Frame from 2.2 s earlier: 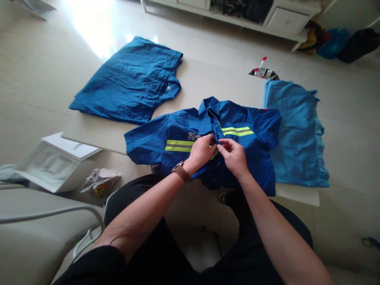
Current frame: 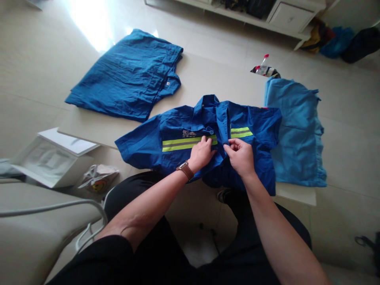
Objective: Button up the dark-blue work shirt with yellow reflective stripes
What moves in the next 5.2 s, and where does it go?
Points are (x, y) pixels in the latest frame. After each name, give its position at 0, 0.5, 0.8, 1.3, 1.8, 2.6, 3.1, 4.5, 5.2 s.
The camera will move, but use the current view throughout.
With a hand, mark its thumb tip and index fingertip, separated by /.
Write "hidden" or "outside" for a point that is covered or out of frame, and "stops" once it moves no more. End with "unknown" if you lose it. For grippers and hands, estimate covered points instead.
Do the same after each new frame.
left hand: (215, 152)/(211, 144) (215, 149)/(213, 148) (216, 145)/(216, 145) (214, 145)/(216, 145) (217, 146)/(219, 146) (218, 147)/(215, 145) (215, 157)/(217, 152) (205, 135)/(208, 132) (206, 141)/(211, 142)
right hand: (224, 145)/(225, 145) (226, 147)/(226, 147) (223, 146)/(223, 147) (218, 146)/(218, 145) (220, 146)/(218, 145) (221, 143)/(221, 146) (219, 139)/(222, 139) (219, 142)/(217, 138) (219, 143)/(217, 139)

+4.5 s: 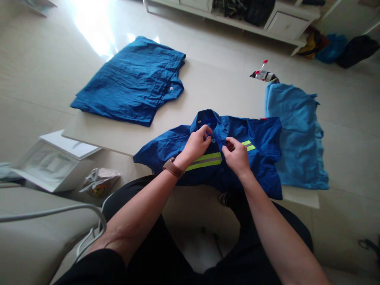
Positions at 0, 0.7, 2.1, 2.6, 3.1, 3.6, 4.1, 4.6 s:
left hand: (209, 138)/(212, 135) (210, 145)/(215, 146) (211, 143)/(216, 140) (209, 145)/(216, 138) (209, 144)/(215, 137) (214, 143)/(213, 133) (213, 144)/(217, 139) (213, 143)/(213, 137)
right hand: (223, 146)/(221, 141) (223, 146)/(221, 142) (220, 144)/(216, 145) (215, 146)/(214, 145) (218, 147)/(214, 143) (219, 144)/(215, 142) (217, 144)/(217, 144) (219, 145)/(219, 147)

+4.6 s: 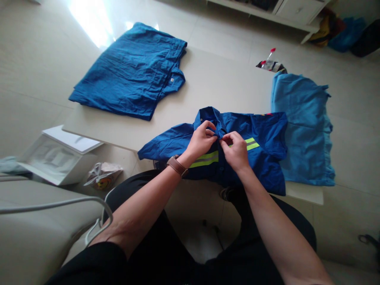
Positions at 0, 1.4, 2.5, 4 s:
left hand: (215, 138)/(215, 131) (217, 142)/(221, 139) (216, 138)/(220, 140) (171, 139)/(165, 132)
right hand: (221, 140)/(222, 142) (216, 139)/(222, 137) (221, 139)/(220, 137) (251, 128)/(253, 117)

